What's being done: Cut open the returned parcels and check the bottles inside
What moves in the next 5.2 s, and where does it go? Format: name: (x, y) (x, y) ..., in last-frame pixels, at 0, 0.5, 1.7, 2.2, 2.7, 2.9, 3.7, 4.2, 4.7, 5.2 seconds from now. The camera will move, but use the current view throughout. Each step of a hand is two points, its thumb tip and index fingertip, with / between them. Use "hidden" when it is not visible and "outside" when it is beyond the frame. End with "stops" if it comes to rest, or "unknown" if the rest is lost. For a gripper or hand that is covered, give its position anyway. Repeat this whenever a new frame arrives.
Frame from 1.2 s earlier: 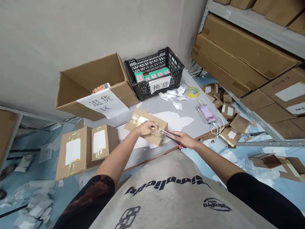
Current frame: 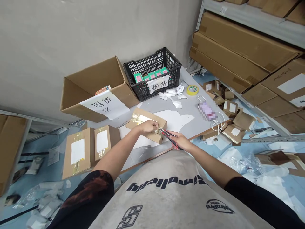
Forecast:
red and black utility knife: (171, 139) (173, 135) (172, 131) (171, 129) (174, 131) (173, 132) (175, 137) (175, 137) (174, 138) (175, 135)
left hand: (157, 129)/(157, 131) (159, 126)/(157, 128) (158, 126)/(156, 128) (156, 127)/(154, 129) (155, 122)/(154, 128) (156, 124)/(157, 123) (154, 130)/(162, 119) stops
right hand: (169, 136)/(167, 131) (176, 139)/(170, 132) (174, 132)/(167, 129) (173, 129)/(166, 126) (180, 134)/(173, 128) (178, 135)/(173, 129) (175, 135)/(172, 130) (174, 137)/(171, 131) (174, 136)/(171, 131) (175, 133)/(173, 129)

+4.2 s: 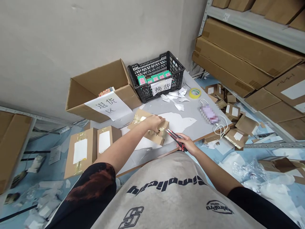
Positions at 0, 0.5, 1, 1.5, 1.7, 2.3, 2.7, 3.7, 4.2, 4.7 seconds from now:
red and black utility knife: (177, 140) (176, 140) (177, 138) (177, 137) (175, 135) (176, 133) (161, 123) (170, 132) (172, 132) (173, 131)
left hand: (157, 132)/(165, 122) (157, 131)/(164, 123) (158, 133)/(164, 123) (167, 129)/(164, 122) (166, 128)/(164, 122) (162, 123)/(162, 117) (151, 116)/(150, 109) (157, 127)/(161, 118) (161, 127)/(162, 118) (162, 126)/(161, 117)
right hand: (176, 139)/(173, 134) (176, 138)/(173, 133) (178, 135)/(175, 131) (177, 136)/(174, 132) (177, 136)/(174, 130) (177, 133)/(174, 128) (163, 121)/(160, 117) (171, 135)/(167, 128) (173, 136)/(169, 130) (173, 135)/(170, 129)

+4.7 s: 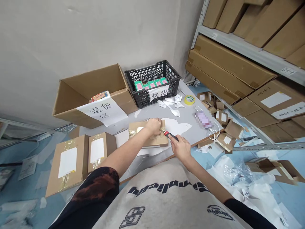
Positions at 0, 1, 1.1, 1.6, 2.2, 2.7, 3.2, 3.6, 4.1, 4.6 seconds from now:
red and black utility knife: (172, 137) (192, 122) (185, 126) (173, 134) (178, 132) (156, 133) (154, 128) (147, 119) (146, 114) (159, 138)
left hand: (161, 132)/(160, 123) (161, 132)/(159, 123) (161, 132)/(160, 122) (161, 130)/(162, 122) (132, 137)/(129, 130) (134, 146)/(135, 146) (139, 135)/(140, 127) (143, 135)/(141, 126) (146, 137)/(143, 129) (145, 124)/(142, 115)
right hand: (173, 142)/(169, 135) (191, 127)/(189, 121) (188, 129)/(185, 123) (175, 137)/(171, 131) (175, 133)/(176, 134) (152, 134)/(155, 133) (148, 134)/(152, 130) (145, 128)/(146, 123) (143, 119)/(145, 117) (161, 143)/(156, 135)

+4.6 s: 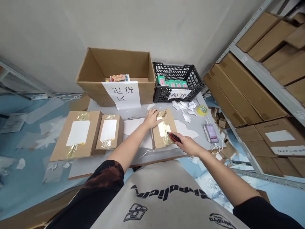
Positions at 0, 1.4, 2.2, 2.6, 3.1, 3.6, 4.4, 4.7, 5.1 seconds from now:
red and black utility knife: (175, 138) (173, 138) (177, 149) (180, 158) (180, 160) (178, 159) (179, 162) (181, 156) (177, 154)
left hand: (163, 120)/(160, 111) (162, 122)/(159, 112) (162, 121)/(159, 113) (164, 128)/(166, 126) (166, 140)/(167, 139) (165, 139)/(165, 139) (172, 132)/(166, 137) (169, 132)/(164, 135) (170, 135)/(182, 132)
right hand: (178, 143)/(173, 133) (174, 140)/(170, 137) (178, 150)/(173, 146) (178, 156)/(176, 146) (178, 159)/(177, 148) (177, 159)/(174, 148) (179, 162)/(174, 152) (182, 159)/(178, 148) (178, 161)/(173, 150)

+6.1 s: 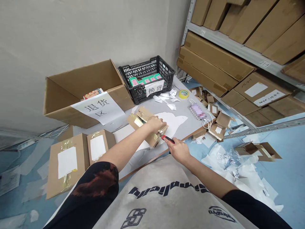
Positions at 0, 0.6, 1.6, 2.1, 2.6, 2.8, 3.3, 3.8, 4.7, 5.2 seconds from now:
red and black utility knife: (169, 141) (173, 137) (181, 127) (155, 115) (161, 115) (159, 118) (166, 124) (167, 125) (159, 125) (178, 142)
left hand: (158, 132)/(165, 126) (158, 131)/(165, 125) (154, 125)/(159, 122) (146, 130)/(132, 128) (149, 128)/(141, 123) (145, 129)/(136, 125) (138, 133)/(136, 130) (143, 132)/(146, 131) (140, 133)/(132, 130) (149, 132)/(145, 124)
right hand: (170, 145)/(165, 138) (173, 142)/(167, 137) (180, 130)/(181, 125) (152, 122)/(156, 118) (156, 123)/(160, 120) (155, 123)/(157, 122) (160, 125)/(163, 125) (162, 124)/(164, 126) (156, 129)/(157, 127) (174, 137)/(172, 139)

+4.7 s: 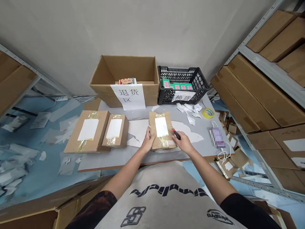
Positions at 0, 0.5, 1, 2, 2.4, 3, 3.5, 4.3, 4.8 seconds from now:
small taped cardboard parcel: (162, 131) (167, 128) (169, 128) (165, 130) stops
red and black utility knife: (176, 134) (190, 161) (188, 156) (190, 152) (191, 150) (191, 150) (191, 152) (187, 155) (187, 154)
left hand: (156, 134)/(149, 126) (165, 137)/(164, 127) (178, 130)/(180, 120) (176, 143)/(179, 131) (174, 138)/(178, 131) (172, 135)/(177, 129) (172, 136)/(177, 129) (172, 135)/(177, 129) (172, 143)/(170, 132)
right hand: (173, 137)/(173, 135) (188, 154)/(184, 154) (187, 150)/(182, 149) (188, 145)/(184, 145) (187, 145)/(183, 145) (186, 145)/(184, 146) (185, 145)/(184, 147) (182, 149)/(181, 150) (183, 146)/(182, 148)

